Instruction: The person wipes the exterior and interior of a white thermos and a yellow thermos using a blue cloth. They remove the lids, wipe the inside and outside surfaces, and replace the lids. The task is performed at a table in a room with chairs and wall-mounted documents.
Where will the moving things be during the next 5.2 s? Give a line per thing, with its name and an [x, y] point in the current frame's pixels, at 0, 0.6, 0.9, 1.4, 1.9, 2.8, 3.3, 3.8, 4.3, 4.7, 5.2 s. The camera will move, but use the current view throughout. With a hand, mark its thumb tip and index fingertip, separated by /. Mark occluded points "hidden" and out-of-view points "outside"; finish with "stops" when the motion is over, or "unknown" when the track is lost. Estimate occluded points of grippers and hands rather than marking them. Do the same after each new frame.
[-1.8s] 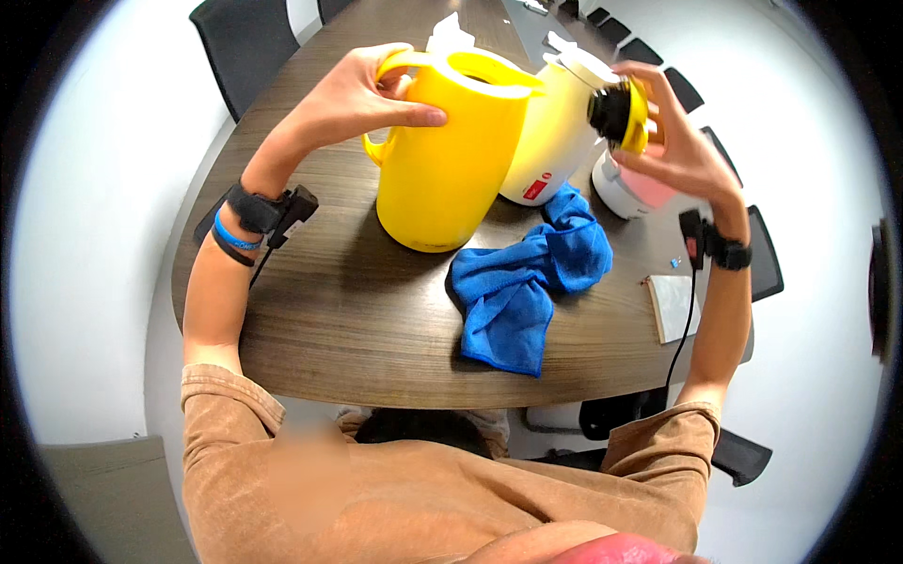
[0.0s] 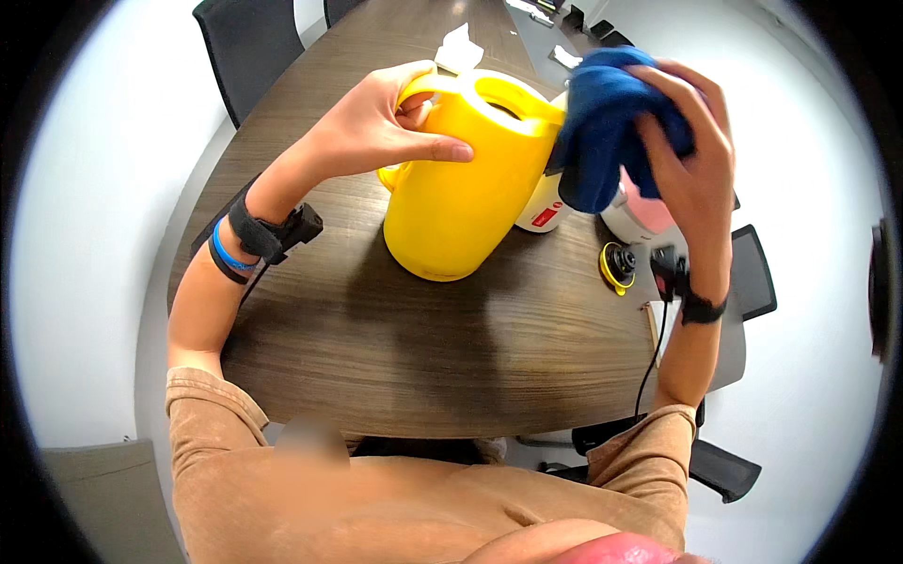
yellow thermos: [466, 180] [460, 178] [450, 186] [451, 180] [455, 181] [453, 182] [456, 179] [462, 182] [462, 189] [448, 187] [458, 167]
blue cloth: [617, 120] [566, 111] [495, 92] [559, 91] [532, 99] [576, 137] [593, 145] [557, 127] [570, 111] [544, 153] [534, 211]
left hand: [465, 155]/[440, 114] [476, 158]/[458, 113] [478, 159]/[468, 111] [471, 161]/[458, 112] [472, 159]/[453, 118] [474, 157]/[457, 113] [465, 155]/[443, 116] [454, 157]/[436, 117] [447, 159]/[445, 114] [441, 157]/[432, 117] [436, 142]/[409, 111]
right hand: [628, 125]/[629, 87] [562, 97]/[553, 68] [486, 136]/[471, 49] [558, 81]/[544, 19] [513, 88]/[473, 54] [572, 101]/[524, 69] [605, 116]/[560, 85] [551, 110]/[495, 69] [546, 122]/[533, 33] [514, 91]/[506, 31] [495, 257]/[509, 217]

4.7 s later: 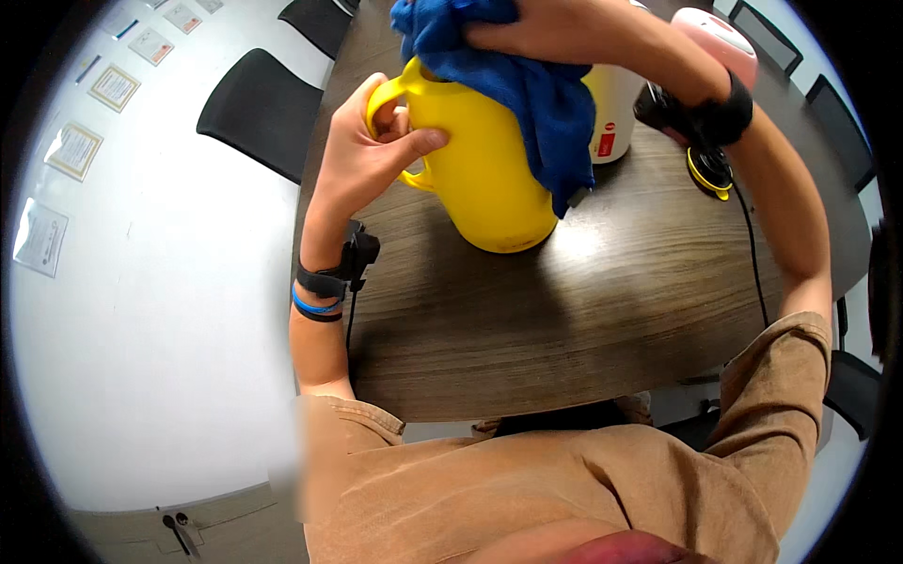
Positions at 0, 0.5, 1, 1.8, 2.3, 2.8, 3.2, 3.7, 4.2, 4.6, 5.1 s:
yellow thermos: [476, 158] [480, 134] [490, 131] [513, 143] [522, 144] [514, 126] [523, 128] [523, 122] [527, 124] [532, 126] [534, 125]
blue cloth: [522, 85] [566, 141] [558, 124] [586, 213] [615, 174] [604, 147] [611, 145] [601, 140] [611, 101] [617, 183] [632, 145]
left hand: [449, 137]/[427, 105] [440, 125]/[407, 110] [475, 163]/[445, 117] [511, 147]/[427, 51] [541, 169]/[466, 66] [544, 165]/[450, 71] [540, 180]/[487, 93] [546, 171]/[472, 97] [558, 169]/[471, 96] stops
right hand: [467, 43]/outside [573, 201]/[558, 157] [548, 168]/[552, 76] [579, 223]/[565, 152] [609, 201]/[592, 133] [600, 140]/[583, 91] [609, 131]/[613, 78] [612, 136]/[616, 88] [613, 169]/[605, 123] [659, 215]/[625, 120] [636, 61]/[605, 12]

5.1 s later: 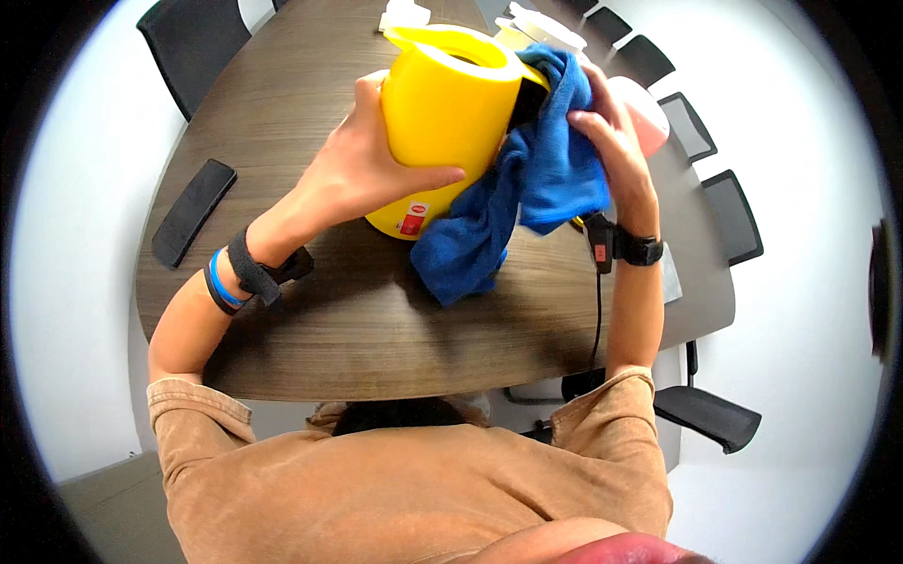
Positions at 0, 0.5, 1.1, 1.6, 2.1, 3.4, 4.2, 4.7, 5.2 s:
yellow thermos: [442, 131] [438, 130] [435, 135] [437, 135] [416, 137] [443, 172] [451, 141] [442, 134] [439, 130]
blue cloth: [525, 176] [503, 183] [501, 189] [489, 236] [454, 249] [458, 241] [462, 235] [507, 164] [509, 163]
left hand: [448, 172]/[395, 83] [450, 173]/[396, 81] [444, 172]/[389, 81] [446, 171]/[394, 78] [377, 198]/[362, 86] [408, 204]/[415, 92] [408, 193]/[398, 109] [400, 172]/[379, 38] [420, 164]/[384, 71]
right hand: [563, 109]/[558, 60] [528, 90]/[535, 58] [518, 89]/[520, 61] [522, 187]/[529, 155] [472, 275]/[466, 195] [484, 244]/[485, 178] [480, 249]/[493, 172] [489, 214]/[540, 106] [509, 186]/[544, 107]

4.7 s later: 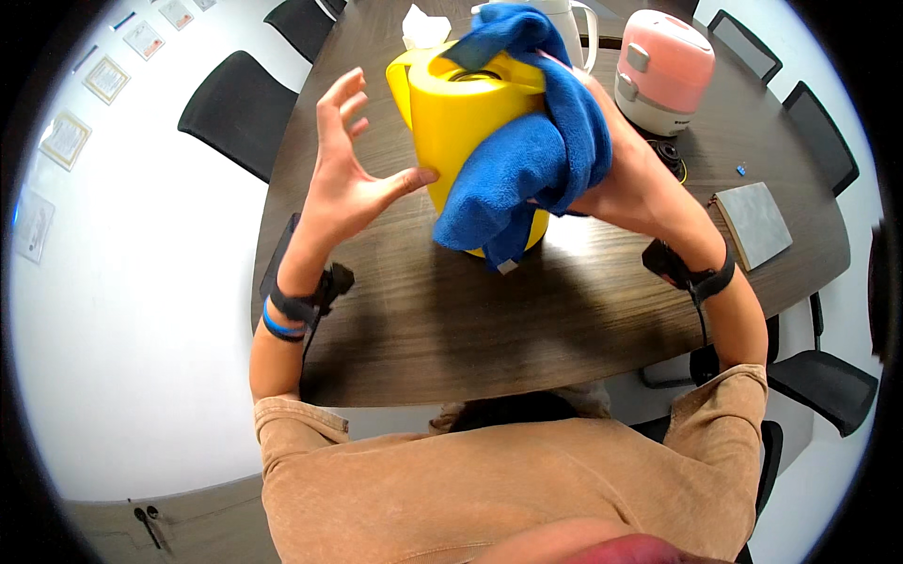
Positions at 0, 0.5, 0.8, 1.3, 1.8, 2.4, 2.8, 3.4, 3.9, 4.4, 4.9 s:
yellow and black thermos lid: [670, 159] [670, 159] [670, 159] [670, 159] [670, 159] [670, 159] [670, 159] [670, 159] [657, 124] [524, 2] [451, 34]
blue cloth: [532, 144] [537, 141] [535, 216] [520, 144] [547, 130] [545, 178] [530, 237] [603, 227] stops
left hand: [437, 184]/[370, 75] [460, 169]/[394, 98] [432, 168]/[387, 124] [435, 209]/[424, 161] [463, 207]/[385, 72] [468, 198]/[400, 93] [451, 200]/[410, 103] [476, 202]/[415, 103] [486, 200]/[412, 100] [475, 197]/[411, 104] [477, 188]/[419, 120]
right hand: [538, 199]/[533, 74] [546, 165]/[548, 72] [557, 231]/[538, 173] [539, 175]/[526, 92] [541, 165]/[548, 79] [551, 209]/[541, 151] [553, 264]/[533, 226] [655, 160]/[656, 116] [656, 144]/[659, 98] [565, 39]/outside [460, 47]/[419, 24]

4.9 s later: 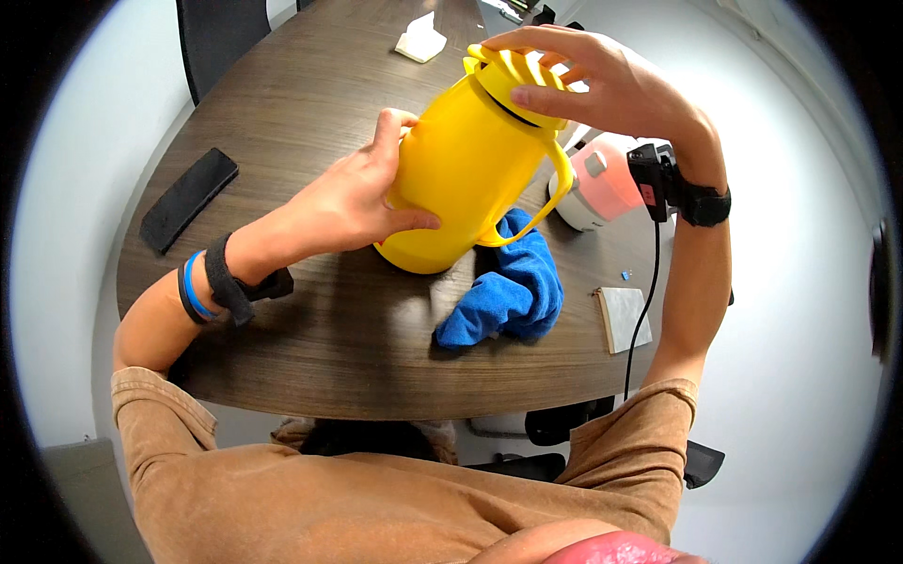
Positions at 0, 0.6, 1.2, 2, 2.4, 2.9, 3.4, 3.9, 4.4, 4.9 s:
yellow thermos: [466, 172] [465, 171] [463, 168] [467, 169] [461, 166] [462, 168] [461, 168] [466, 168] [495, 176] [492, 201]
yellow and black thermos lid: [522, 82] [522, 79] [522, 79] [519, 89] [515, 89] [515, 89] [518, 82] [525, 90] [536, 98] [519, 120]
blue cloth: [508, 288] [508, 288] [508, 288] [508, 288] [508, 288] [508, 288] [508, 288] [508, 288] [490, 299] [561, 209]
left hand: [435, 215]/[419, 125] [430, 215]/[418, 125] [432, 213]/[415, 125] [436, 217]/[403, 113] [429, 215]/[397, 113] [436, 214]/[413, 125] [437, 215]/[417, 125] [443, 220]/[411, 112] [498, 169]/[549, 75] [517, 173]/[542, 96]
right hand: [515, 94]/[489, 50] [539, 110]/[495, 52] [521, 100]/[495, 52] [528, 102]/[516, 57] [545, 53]/[544, 37] [540, 57]/[524, 19] [487, 118]/[508, 53] [529, 106]/[548, 48] [496, 294]/[494, 248] [534, 182]/[551, 127]

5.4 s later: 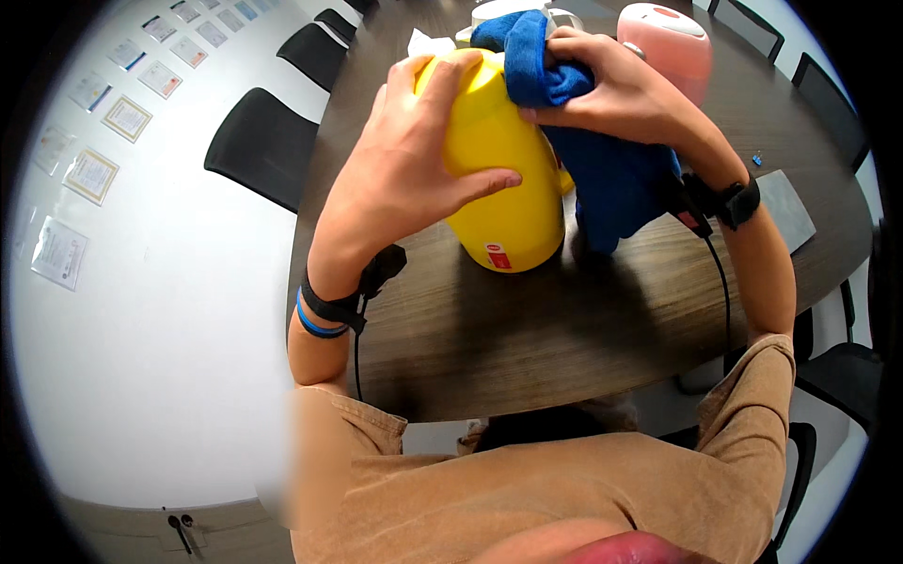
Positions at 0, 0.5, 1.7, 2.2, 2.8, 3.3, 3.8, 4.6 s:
yellow thermos: [499, 169] [501, 168] [404, 207] [438, 198] [447, 218] [453, 230] [456, 232] [444, 187]
yellow and black thermos lid: [471, 82] [475, 74] [287, 201] [330, 215] [361, 232] [345, 234] hidden hidden
blue cloth: [593, 141] [604, 235] [515, 208] [556, 194] [529, 205] [514, 192] [580, 233] [558, 255]
left hand: [510, 172]/[483, 54] [508, 168]/[480, 55] [365, 254]/[309, 155] [402, 257]/[345, 177] [405, 286]/[388, 185] [448, 273]/[423, 173] [422, 277]/[413, 179] [433, 238]/[405, 148]
right hand: [533, 117]/[521, 69] [570, 214]/[564, 172] [525, 249]/[506, 156] [522, 168]/[512, 115] [529, 203]/[506, 143] [496, 168]/[481, 148] [553, 170]/[543, 164] [570, 218]/[550, 212]

